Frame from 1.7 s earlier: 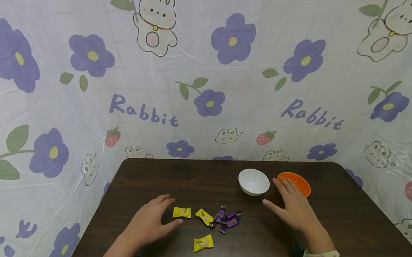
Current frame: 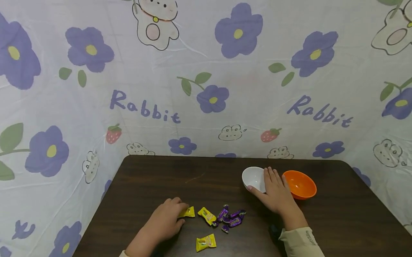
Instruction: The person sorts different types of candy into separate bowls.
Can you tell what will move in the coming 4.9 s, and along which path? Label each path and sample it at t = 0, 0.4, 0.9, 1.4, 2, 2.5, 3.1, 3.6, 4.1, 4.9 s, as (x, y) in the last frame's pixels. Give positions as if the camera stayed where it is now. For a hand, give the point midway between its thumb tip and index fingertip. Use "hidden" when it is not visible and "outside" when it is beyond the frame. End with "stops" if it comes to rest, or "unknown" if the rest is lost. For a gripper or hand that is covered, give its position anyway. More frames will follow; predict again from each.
yellow wrapped candy: (187, 212) (190, 216) (198, 210) (216, 199) (237, 181) (243, 175) (252, 184) stops
left hand: (193, 208) (195, 211) (203, 205) (220, 194) (239, 177) (245, 172) (247, 169) (233, 173) (218, 185) (204, 201)

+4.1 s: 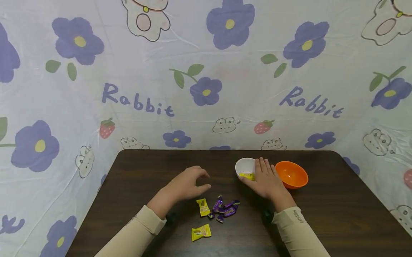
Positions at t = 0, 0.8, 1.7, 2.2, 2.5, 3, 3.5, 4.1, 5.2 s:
yellow wrapped candy: (201, 232) (201, 232) (201, 232) (201, 232) (201, 232) (201, 232) (202, 231) (212, 226) (226, 201)
left hand: (213, 178) (199, 193) (204, 213) (202, 219) (201, 221) (205, 223) (207, 225) (217, 219) (231, 195)

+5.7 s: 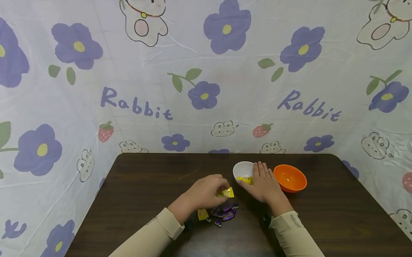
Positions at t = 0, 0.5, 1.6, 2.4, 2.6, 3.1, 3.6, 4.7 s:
yellow wrapped candy: (225, 193) (228, 178) hidden (242, 175) stops
left hand: (230, 187) (231, 174) (244, 162) (233, 171) (229, 174) (219, 188) (206, 198) (205, 203)

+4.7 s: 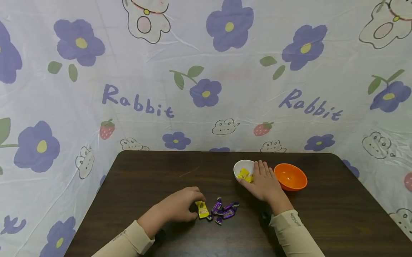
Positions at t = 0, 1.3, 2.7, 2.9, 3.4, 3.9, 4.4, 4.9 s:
yellow wrapped candy: (202, 209) (204, 211) (213, 198) (217, 194) (225, 188) (231, 180) (235, 174) (237, 170)
left hand: (205, 201) (209, 205) (217, 193) (220, 190) (228, 185) (233, 177) (237, 171) (240, 168)

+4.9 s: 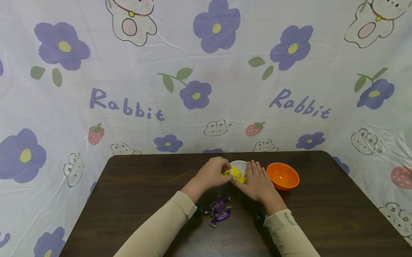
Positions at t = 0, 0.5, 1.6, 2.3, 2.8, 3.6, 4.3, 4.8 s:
yellow wrapped candy: (230, 171) (237, 177) hidden hidden hidden hidden hidden hidden
left hand: (233, 169) (236, 165) (225, 173) (218, 179) (216, 183) (215, 187) (216, 193) (219, 195)

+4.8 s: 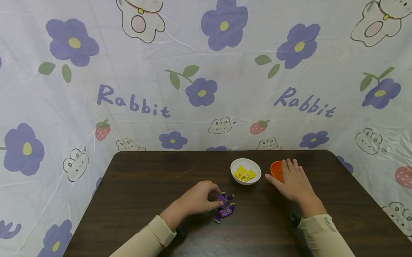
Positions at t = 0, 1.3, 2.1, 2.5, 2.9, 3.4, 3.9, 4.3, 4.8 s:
purple wrapped candy: (226, 212) (226, 212) (226, 212) (226, 211) (227, 211) (226, 212) (229, 213) (232, 213) (240, 209)
left hand: (223, 192) (226, 196) (229, 206) (230, 209) (227, 209) (227, 207) (228, 207) (229, 207) (238, 203)

